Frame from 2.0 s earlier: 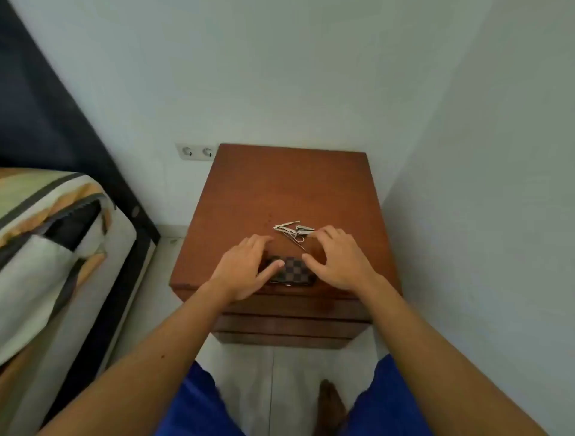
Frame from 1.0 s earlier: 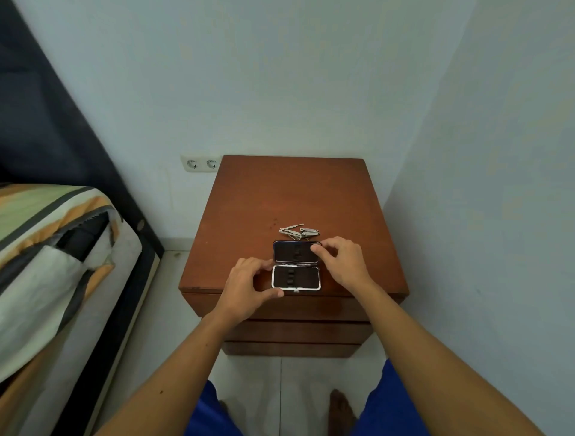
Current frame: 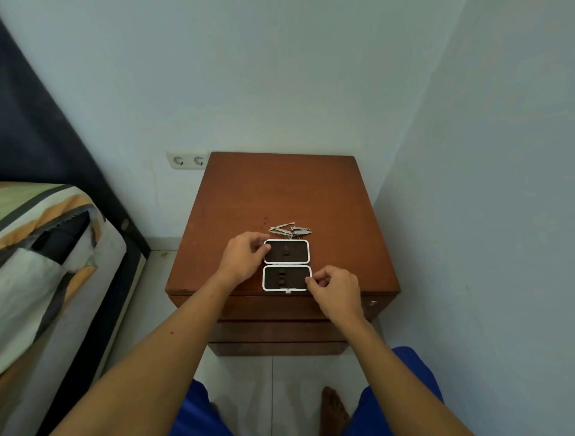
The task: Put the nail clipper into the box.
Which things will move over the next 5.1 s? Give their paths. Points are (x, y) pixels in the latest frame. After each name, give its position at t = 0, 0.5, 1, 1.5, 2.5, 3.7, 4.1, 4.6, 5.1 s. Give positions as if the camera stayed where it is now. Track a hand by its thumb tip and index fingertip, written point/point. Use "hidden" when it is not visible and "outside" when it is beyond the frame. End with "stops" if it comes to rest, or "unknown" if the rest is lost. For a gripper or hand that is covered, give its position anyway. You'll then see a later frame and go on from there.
slim silver nail clipper: (302, 233) (302, 233) (302, 233) (296, 234) (292, 270) stops
wide silver nail clipper: (300, 228) (300, 228) (300, 228) (300, 228) (300, 228) (295, 230) (301, 231) (302, 266) (304, 274)
left hand: (266, 245)/(268, 238) (265, 292)/(252, 280) (270, 294)/(253, 281) (277, 292)/(263, 243) stops
right hand: (307, 279)/(311, 282) (303, 259)/(308, 262) (299, 246)/(308, 250) (301, 237)/(297, 231) (291, 265)/(289, 256) (298, 230)/(296, 227) (298, 240)/(295, 227) (301, 269)/(300, 257) (302, 284)/(300, 266)

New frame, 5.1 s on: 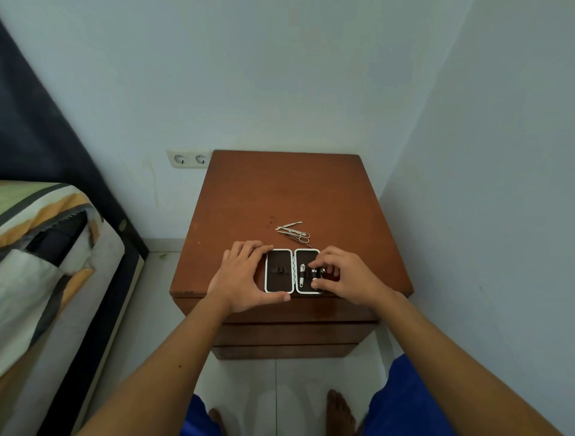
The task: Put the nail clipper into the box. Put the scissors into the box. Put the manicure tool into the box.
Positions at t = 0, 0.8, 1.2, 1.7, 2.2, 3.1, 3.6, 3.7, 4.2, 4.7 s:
small silver scissors: (298, 236) (304, 234) (311, 233) (313, 230) (313, 245) (308, 268) stops
silver tweezers: hidden (302, 240) (302, 240) (302, 240) (302, 240) (302, 240) (302, 241) (302, 241) (303, 238) (291, 250)
right hand: (312, 284)/(309, 266) (304, 237)/(309, 233) (315, 227)/(319, 230) (322, 228)/(323, 227) (318, 239)/(316, 234) (304, 284)/(303, 254) (316, 234)/(314, 231) (317, 238)/(314, 235) (319, 231)/(316, 227) (296, 233)/(292, 234)

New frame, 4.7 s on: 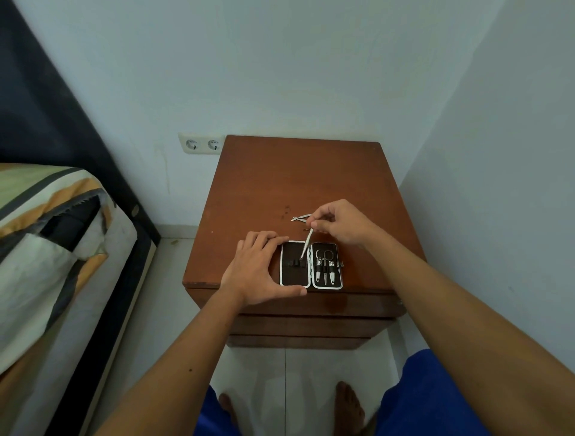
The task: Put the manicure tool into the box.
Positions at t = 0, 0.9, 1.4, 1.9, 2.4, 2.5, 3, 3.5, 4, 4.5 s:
silver tweezers: (307, 243) (296, 258) (297, 261) (296, 262) stops
thin metal ear pick: hidden hidden hidden (314, 229) (300, 239) (299, 248) (294, 251) (292, 255) (292, 258) (291, 266)
right hand: (313, 225)/(309, 225) (290, 259)/(295, 232) (298, 252)/(305, 232) (327, 229)/(327, 229) (314, 229)/(310, 233) (310, 231)/(308, 238) (299, 235)/(296, 242) (294, 244)/(289, 238) (287, 263)/(289, 237) (296, 252)/(297, 237)

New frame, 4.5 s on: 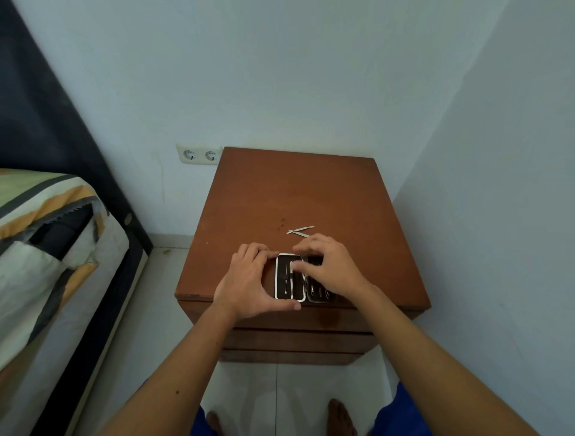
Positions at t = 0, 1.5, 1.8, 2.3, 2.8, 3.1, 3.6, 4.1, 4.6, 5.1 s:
flat silver nail file: (301, 234) (312, 230) (304, 249) (299, 260) (299, 273) (298, 280) (297, 283) (304, 277) stops
slim silver cuticle pusher: (301, 229) (301, 229) (301, 229) (301, 229) (301, 229) (301, 229) (301, 229) (299, 240) (299, 240) (288, 256)
right hand: (291, 266)/(293, 250) (317, 228)/(315, 221) (306, 242)/(311, 235) (299, 260)/(302, 248) (297, 270)/(298, 254) (295, 282)/(297, 258) (297, 288)/(297, 264) (309, 239)/(306, 234) (308, 233)/(304, 237) (290, 243)/(288, 246)

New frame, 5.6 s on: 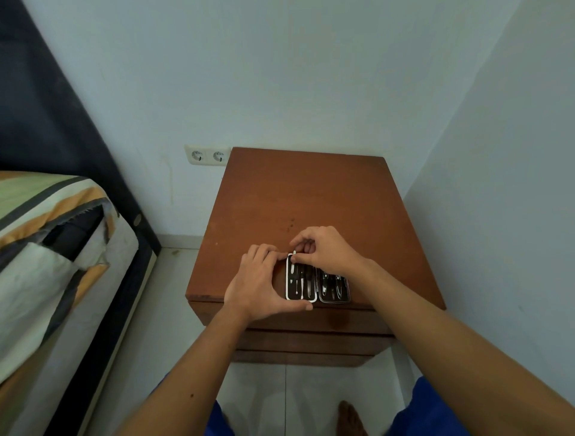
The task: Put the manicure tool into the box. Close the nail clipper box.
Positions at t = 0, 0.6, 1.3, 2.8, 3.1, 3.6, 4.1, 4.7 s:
checkered manicure case: (317, 280) (312, 276) (313, 277) (315, 269) (319, 264) (321, 278) stops
slim silver cuticle pusher: (293, 263) (293, 268) (293, 276) (316, 245) (316, 245) hidden hidden hidden
left hand: (312, 304)/(286, 256) (313, 304)/(285, 255) (312, 304)/(287, 256) (287, 256)/(290, 249) (286, 249)/(297, 244) (301, 284)/(300, 276) (305, 285)/(302, 270) (246, 304)/(184, 272)
right hand: (292, 259)/(290, 247) (289, 279)/(292, 248) (293, 287)/(292, 263) (336, 257)/(334, 248) (343, 245)/(343, 240) (345, 288)/(342, 282) (334, 287)/(336, 272) (382, 319)/(440, 285)

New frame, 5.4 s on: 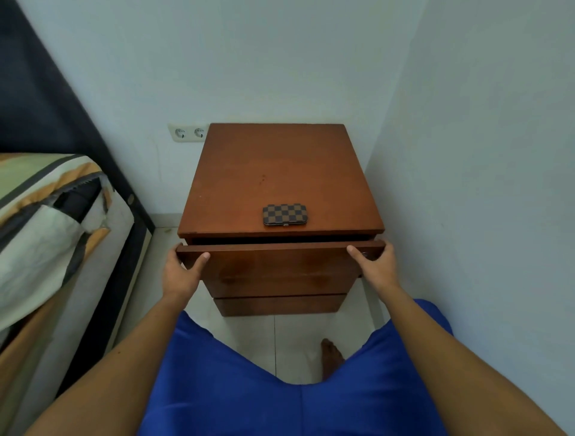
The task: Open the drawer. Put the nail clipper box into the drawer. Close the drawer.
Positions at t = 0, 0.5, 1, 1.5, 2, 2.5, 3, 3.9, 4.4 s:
checkered manicure case: (285, 215) (285, 215) (285, 215) (285, 215) (281, 216) (281, 264) (275, 270) (275, 250) hidden
brown wooden drawer: (281, 263) (283, 285) (283, 298) (283, 295) (283, 295) (283, 295) (283, 295) (280, 271) (280, 250)
left hand: (209, 253)/(184, 245) (203, 278)/(178, 268) (200, 289)/(167, 277) (249, 225)/(231, 194) (255, 212)/(249, 194) stops
right hand: (348, 245)/(375, 241) (354, 270)/(381, 262) (360, 282)/(394, 266) (299, 228)/(319, 195) (287, 231)/(286, 201) (287, 280)/(285, 251) (286, 287)/(277, 258) (277, 268)/(295, 219) (283, 243)/(296, 226)

